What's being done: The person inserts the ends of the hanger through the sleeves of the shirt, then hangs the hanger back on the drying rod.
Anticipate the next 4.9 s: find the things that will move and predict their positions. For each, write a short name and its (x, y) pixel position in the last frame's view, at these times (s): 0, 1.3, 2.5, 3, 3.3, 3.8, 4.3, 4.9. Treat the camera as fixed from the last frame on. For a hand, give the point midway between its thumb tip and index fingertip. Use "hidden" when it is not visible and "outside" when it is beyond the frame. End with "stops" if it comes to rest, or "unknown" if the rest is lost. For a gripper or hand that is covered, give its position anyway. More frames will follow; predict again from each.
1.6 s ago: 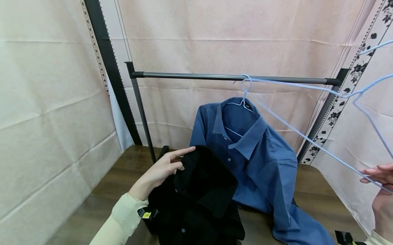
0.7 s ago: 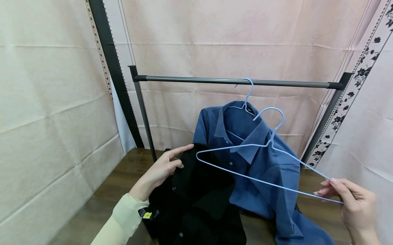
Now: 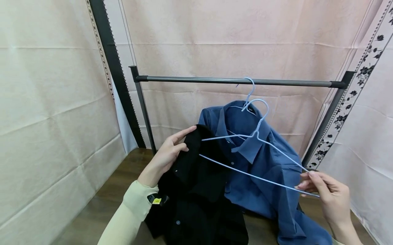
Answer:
light blue wire hanger: (256, 135) (222, 124) (226, 120) (221, 122) (218, 124) (216, 127) (211, 128) (199, 112)
black button-up shirt: (194, 191) (193, 182) (188, 179) (188, 180) (190, 182) (191, 185) (188, 183) (193, 177)
left hand: (190, 137) (213, 123) (164, 112) (176, 114) (188, 119) (205, 129) (199, 128) (189, 116)
right hand: (306, 174) (256, 163) (256, 162) (253, 162) (252, 163) (249, 163) (257, 159) (223, 166)

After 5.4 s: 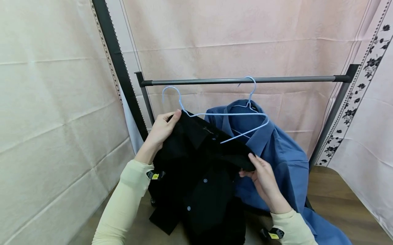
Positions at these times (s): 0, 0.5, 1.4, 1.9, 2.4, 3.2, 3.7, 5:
light blue wire hanger: (187, 114) (183, 118) (195, 128) (183, 123) (188, 126) (207, 134) (219, 137) (230, 137)
black button-up shirt: (199, 178) (203, 179) (204, 185) (201, 183) (201, 184) (205, 189) (211, 188) (221, 187)
left hand: (179, 118) (180, 124) (186, 135) (177, 130) (183, 132) (199, 138) (201, 141) (169, 135)
right hand: (245, 155) (257, 138) (246, 147) (260, 141) (246, 150) (233, 161) (241, 164) (259, 163)

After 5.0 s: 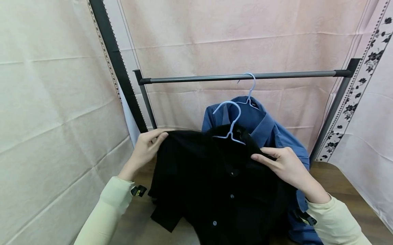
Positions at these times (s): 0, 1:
light blue wire hanger: (230, 135) (227, 102)
black button-up shirt: (221, 185) (219, 168)
left hand: (168, 133) (173, 118)
right hand: (260, 160) (250, 129)

